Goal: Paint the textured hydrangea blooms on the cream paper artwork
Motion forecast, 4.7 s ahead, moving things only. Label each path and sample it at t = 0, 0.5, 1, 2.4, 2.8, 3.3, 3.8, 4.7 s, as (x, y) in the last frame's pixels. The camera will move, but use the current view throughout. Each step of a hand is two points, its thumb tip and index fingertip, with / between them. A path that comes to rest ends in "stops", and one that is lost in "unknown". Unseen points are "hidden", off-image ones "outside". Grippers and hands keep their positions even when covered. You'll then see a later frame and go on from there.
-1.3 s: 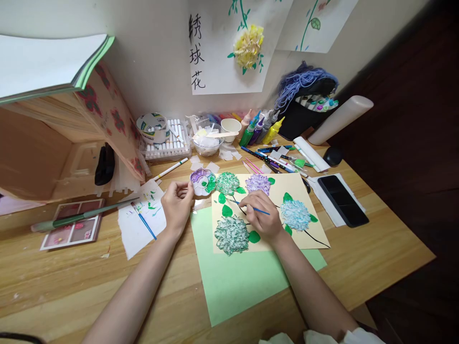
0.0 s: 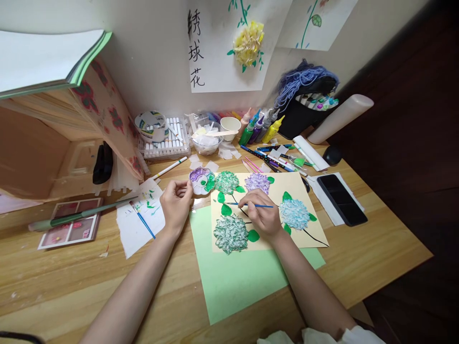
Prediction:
blue paintbrush: (254, 205) (255, 203) (248, 203) (253, 204) (251, 204) (280, 191) (317, 171) (175, 231)
small flower-shaped paint palette: (202, 181) (202, 181) (203, 181) (202, 181) (202, 181) (197, 180) (100, 250) (107, 249)
left hand: (192, 183)/(188, 186) (192, 182)/(188, 186) (193, 183)/(189, 186) (192, 183)/(188, 186) (192, 182)/(189, 186) (189, 181)/(185, 185) (76, 271)/(79, 276) (146, 252)/(154, 244)
right hand: (251, 202)/(240, 209) (251, 201)/(241, 208) (241, 201)/(229, 198) (249, 202)/(238, 206) (249, 202)/(239, 207) (281, 186)/(262, 190) (330, 161)/(305, 171) (178, 235)/(171, 236)

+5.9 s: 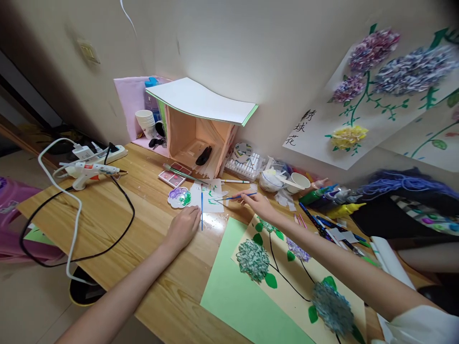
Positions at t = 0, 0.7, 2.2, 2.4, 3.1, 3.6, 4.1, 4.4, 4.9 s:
blue paintbrush: (235, 197) (240, 200) hidden hidden outside (392, 252) (243, 194) (209, 180) (190, 166)
black paint squeeze bottle: hidden hidden (337, 197) (352, 196) outside (325, 224) (217, 195) (200, 191) (183, 177)
left hand: (201, 213)/(202, 212) (201, 213)/(202, 213) (375, 192)/(369, 184) unknown

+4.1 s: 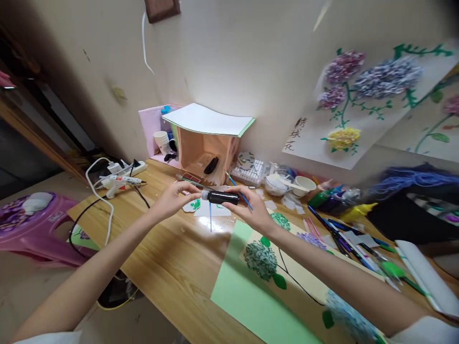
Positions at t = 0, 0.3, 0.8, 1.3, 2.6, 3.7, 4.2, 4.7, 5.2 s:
blue paintbrush: (241, 193) (214, 184) (197, 173) (193, 173) stops
black paint squeeze bottle: (221, 197) (207, 195) (193, 184) stops
left hand: (202, 195)/(201, 193) (200, 205)/(203, 193) (192, 193)/(193, 187) (189, 194)/(190, 189) (188, 193)/(188, 191) (188, 193)/(187, 192) (188, 193)/(187, 192) (188, 194)/(187, 193) (189, 194)/(188, 189)
right hand: (224, 204)/(225, 193) (203, 199)/(204, 192) (185, 190)/(189, 182) stops

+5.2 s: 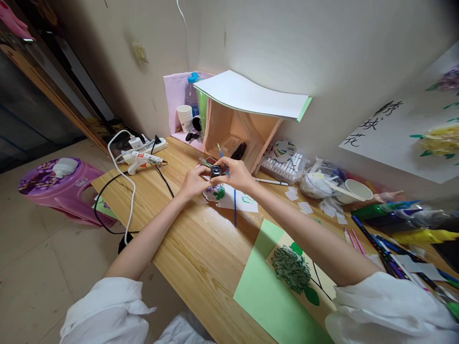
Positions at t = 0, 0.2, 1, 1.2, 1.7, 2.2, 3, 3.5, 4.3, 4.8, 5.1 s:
blue paintbrush: (223, 160) (224, 161) (222, 162) (221, 162) (238, 160) (250, 153) (311, 216) (299, 223) (302, 233) (299, 241) (296, 238)
black paint squeeze bottle: (216, 171) (216, 171) (215, 174) (215, 174) (224, 173) (233, 169) (274, 200) (279, 213) (284, 226) (279, 231) (276, 234)
left hand: (215, 182)/(214, 176) (215, 182)/(213, 179) (214, 181)/(211, 181) (214, 182)/(211, 181) (214, 183)/(212, 171) (217, 186)/(217, 172) (269, 210)/(268, 188) (289, 225)/(304, 203) (300, 244)/(318, 220) (291, 232)/(299, 216) (275, 214)/(296, 211)
right hand: (212, 181)/(215, 171) (213, 179)/(215, 171) (214, 179)/(214, 172) (214, 180)/(214, 173) (220, 177)/(225, 167) (228, 169)/(238, 160) (294, 202)/(280, 190) (290, 222)/(269, 199) (295, 233)/(273, 209) (291, 249)/(263, 223) (286, 245)/(256, 230)

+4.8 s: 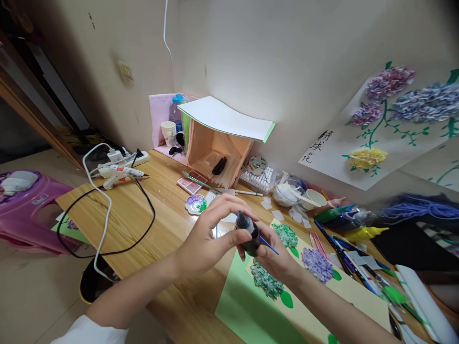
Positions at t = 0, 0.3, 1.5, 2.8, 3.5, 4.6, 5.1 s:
blue paintbrush: (265, 244) (262, 241) (210, 173) (217, 221) stops
black paint squeeze bottle: (248, 235) (246, 238) (204, 200) (199, 184) (198, 188) (197, 187) (210, 183)
left hand: (254, 234)/(261, 221) (243, 220)/(260, 217) (199, 203)/(206, 192) (197, 197)/(198, 182) (204, 192)/(206, 183) (203, 193)/(204, 181) (189, 179)/(196, 178)
right hand: (259, 250)/(238, 230) (254, 247)/(232, 237) (210, 205)/(202, 196) (190, 189)/(198, 188) (197, 193)/(199, 192) (197, 193)/(199, 194) (200, 184)/(209, 192)

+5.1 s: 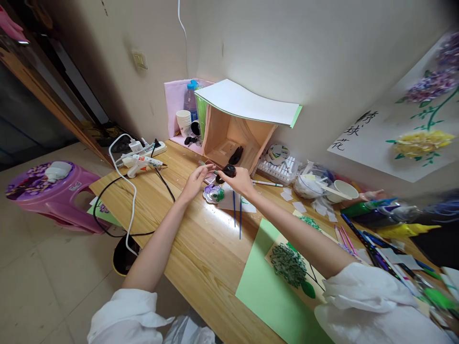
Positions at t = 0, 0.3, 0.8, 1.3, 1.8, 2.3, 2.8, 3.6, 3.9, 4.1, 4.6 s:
black paint squeeze bottle: (228, 172) (234, 173) (243, 189) (250, 187) (286, 182) (284, 186) (282, 186) (281, 186) (281, 187) (282, 187) (276, 185)
left hand: (208, 167)/(214, 166) (216, 183)/(214, 176) (244, 180)/(246, 176) (260, 178)/(262, 178) (296, 172)/(288, 164) (294, 188)/(292, 175) (292, 180)/(291, 180) (292, 180)/(290, 180) (293, 180)/(289, 179) (296, 179)/(288, 178) (300, 164)/(287, 165)
right hand: (219, 173)/(227, 180) (241, 163)/(234, 180) (246, 193)/(236, 187) (237, 193)/(237, 182) (276, 188)/(273, 183) (275, 195)/(278, 191) (270, 193)/(270, 185) stops

